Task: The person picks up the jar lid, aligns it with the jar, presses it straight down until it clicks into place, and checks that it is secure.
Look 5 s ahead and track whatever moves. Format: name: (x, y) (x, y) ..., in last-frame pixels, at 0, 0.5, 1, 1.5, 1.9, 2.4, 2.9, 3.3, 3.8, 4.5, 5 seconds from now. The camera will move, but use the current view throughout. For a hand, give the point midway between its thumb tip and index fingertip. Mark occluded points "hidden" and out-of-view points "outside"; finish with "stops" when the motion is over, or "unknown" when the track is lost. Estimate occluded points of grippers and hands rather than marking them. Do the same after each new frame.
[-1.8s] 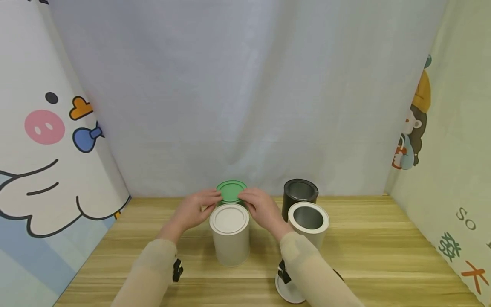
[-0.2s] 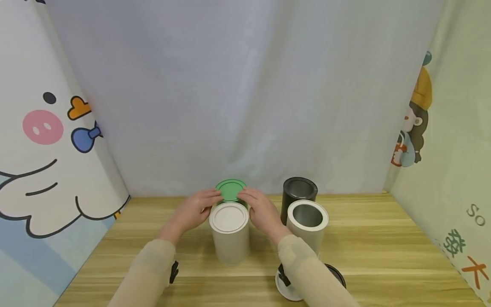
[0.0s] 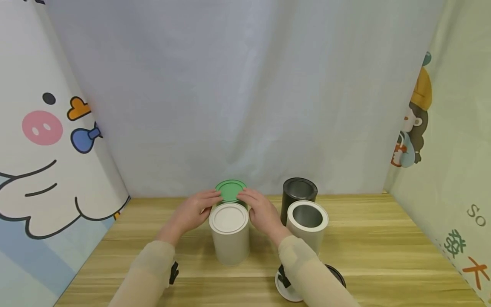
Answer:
left hand: (216, 200) (216, 200) (209, 196) (217, 203) (231, 216) (257, 240) (273, 254) (281, 265) (285, 272) (281, 277) (280, 278)
right hand: (242, 198) (244, 199) (247, 200) (255, 215) (264, 231) (278, 244) (288, 259) (293, 269) (291, 274) (291, 277) (289, 278)

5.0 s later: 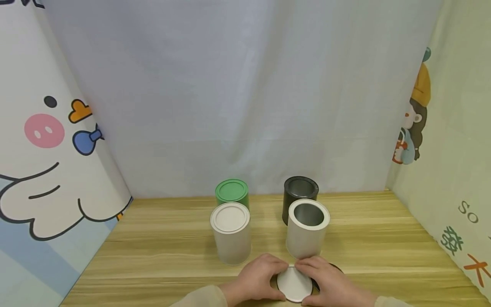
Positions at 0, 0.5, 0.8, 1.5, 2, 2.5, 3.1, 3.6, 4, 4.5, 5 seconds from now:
white round jar lid: (295, 284) (295, 282) (296, 279) (297, 265) (298, 256) (302, 242) (308, 226) (311, 218) (311, 213) stops
left hand: (282, 276) (281, 273) (281, 271) (282, 257) (282, 248) (285, 236) (291, 223) (295, 214) (296, 210) stops
right hand: (291, 276) (291, 274) (292, 272) (295, 260) (298, 252) (303, 239) (311, 225) (313, 216) (313, 210) stops

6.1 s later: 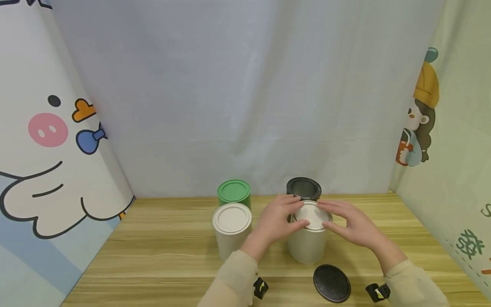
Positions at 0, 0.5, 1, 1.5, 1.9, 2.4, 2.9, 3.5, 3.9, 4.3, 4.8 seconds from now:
left hand: (299, 209) (301, 213) (296, 219) (294, 220) (294, 220) (297, 218) (301, 217) (300, 227) stops
right hand: (313, 211) (310, 213) (309, 214) (310, 215) (310, 214) (311, 213) (319, 214) (318, 226) (316, 230) stops

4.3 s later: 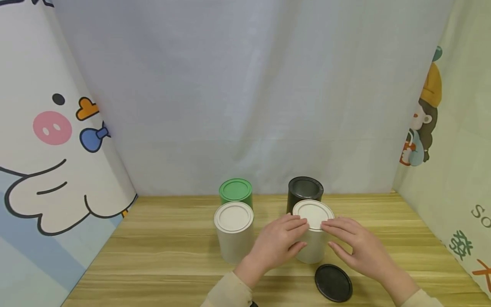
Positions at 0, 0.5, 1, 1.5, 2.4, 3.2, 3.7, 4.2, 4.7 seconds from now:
left hand: (301, 229) (301, 229) (301, 228) (301, 229) (314, 252) (323, 273) (322, 277) (319, 279) (317, 280)
right hand: (317, 230) (317, 230) (317, 229) (318, 230) (332, 245) (331, 267) (331, 271) (330, 274) (327, 275)

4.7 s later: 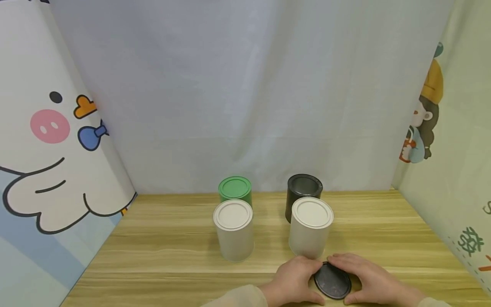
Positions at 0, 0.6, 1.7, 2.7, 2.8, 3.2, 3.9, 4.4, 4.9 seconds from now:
black round jar lid: (332, 280) (329, 283) (327, 273) (324, 251) (323, 248) (319, 238) (315, 213) (314, 196) (308, 186)
left hand: (316, 277) (317, 276) (314, 266) (308, 245) (306, 242) (302, 233) (300, 209) (298, 194) (294, 186)
right hand: (327, 273) (322, 274) (321, 266) (318, 247) (318, 245) (314, 234) (317, 211) (319, 195) (315, 185)

